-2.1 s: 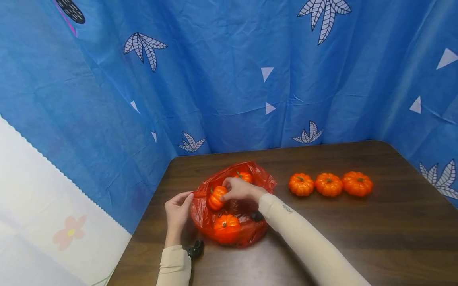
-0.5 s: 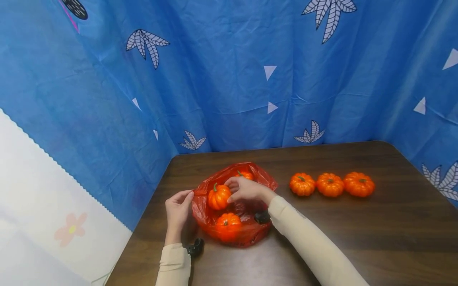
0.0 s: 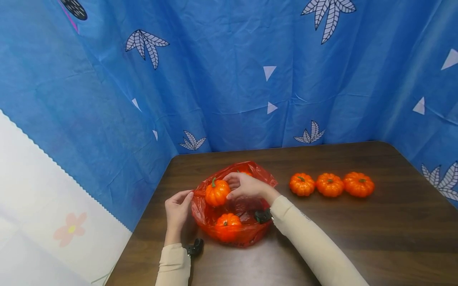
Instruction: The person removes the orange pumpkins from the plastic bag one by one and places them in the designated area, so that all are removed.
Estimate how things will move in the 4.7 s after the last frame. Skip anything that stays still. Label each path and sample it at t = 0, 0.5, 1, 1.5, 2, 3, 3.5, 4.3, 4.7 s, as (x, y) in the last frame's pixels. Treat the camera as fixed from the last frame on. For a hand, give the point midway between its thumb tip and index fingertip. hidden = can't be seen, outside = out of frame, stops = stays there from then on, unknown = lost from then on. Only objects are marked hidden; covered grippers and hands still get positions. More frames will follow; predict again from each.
orange pumpkin with long green stem: (218, 193) (219, 191) (221, 190) (226, 194) (231, 199) (249, 205) (260, 206) (283, 200) (290, 202)
right hand: (223, 191) (225, 189) (227, 188) (234, 192) (239, 198) (258, 205) (269, 206) (293, 200) (301, 201)

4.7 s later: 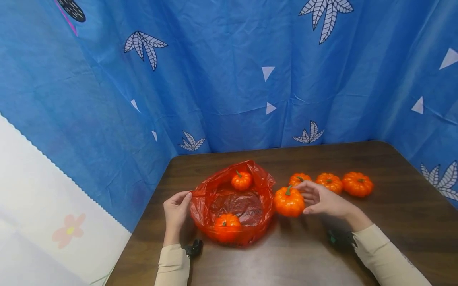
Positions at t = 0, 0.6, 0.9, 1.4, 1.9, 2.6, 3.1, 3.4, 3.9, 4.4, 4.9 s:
orange pumpkin with long green stem: (289, 203) (297, 205) (300, 207) (303, 209) (305, 209) stops
right hand: (300, 201) (308, 206) (310, 207) (314, 210) (316, 210) (317, 209) (318, 208) (319, 205) (317, 198) (308, 193) (293, 193)

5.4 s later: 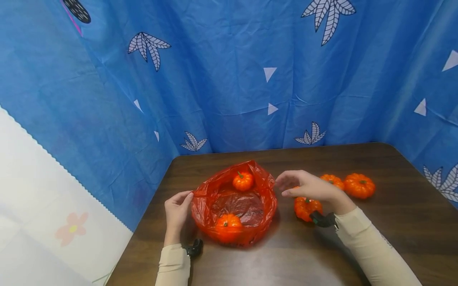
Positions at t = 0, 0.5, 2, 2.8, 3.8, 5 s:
right hand: (279, 191) (263, 199) (237, 209) (229, 217) (228, 224) (229, 222)

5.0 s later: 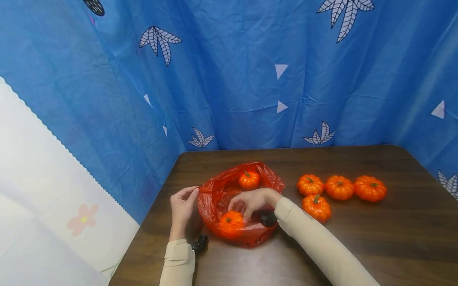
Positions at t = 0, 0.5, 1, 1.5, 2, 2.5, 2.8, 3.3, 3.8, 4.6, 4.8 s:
wide orange pumpkin: (232, 224) (231, 219) (231, 215) (231, 210) (232, 208) (230, 206) (230, 204) (233, 203) (241, 203) (259, 204) (269, 200)
right hand: (236, 219) (236, 216) (235, 211) (237, 207) (237, 204) (236, 201) (236, 200) (239, 199) (249, 199) (268, 201) (277, 197)

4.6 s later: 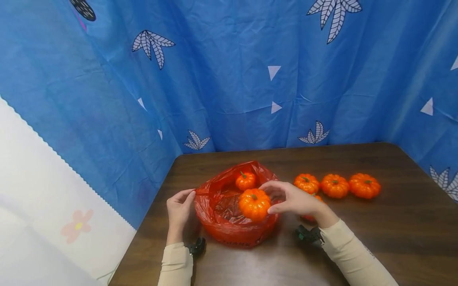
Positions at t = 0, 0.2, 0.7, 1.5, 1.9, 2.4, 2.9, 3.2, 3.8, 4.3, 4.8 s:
wide orange pumpkin: (255, 204) (265, 200) (280, 198) (303, 196) (315, 200) (327, 201) (337, 200) (343, 201) (343, 205) (343, 208) (342, 211)
right hand: (264, 201) (273, 197) (289, 195) (313, 194) (326, 197) (337, 197) (349, 197) (355, 198) (356, 203) stops

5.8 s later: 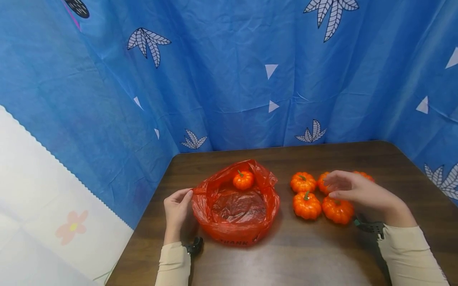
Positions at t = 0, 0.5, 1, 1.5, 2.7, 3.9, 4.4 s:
right hand: (328, 190) (290, 177) (257, 170) (241, 172) (247, 178) (246, 184) (245, 187)

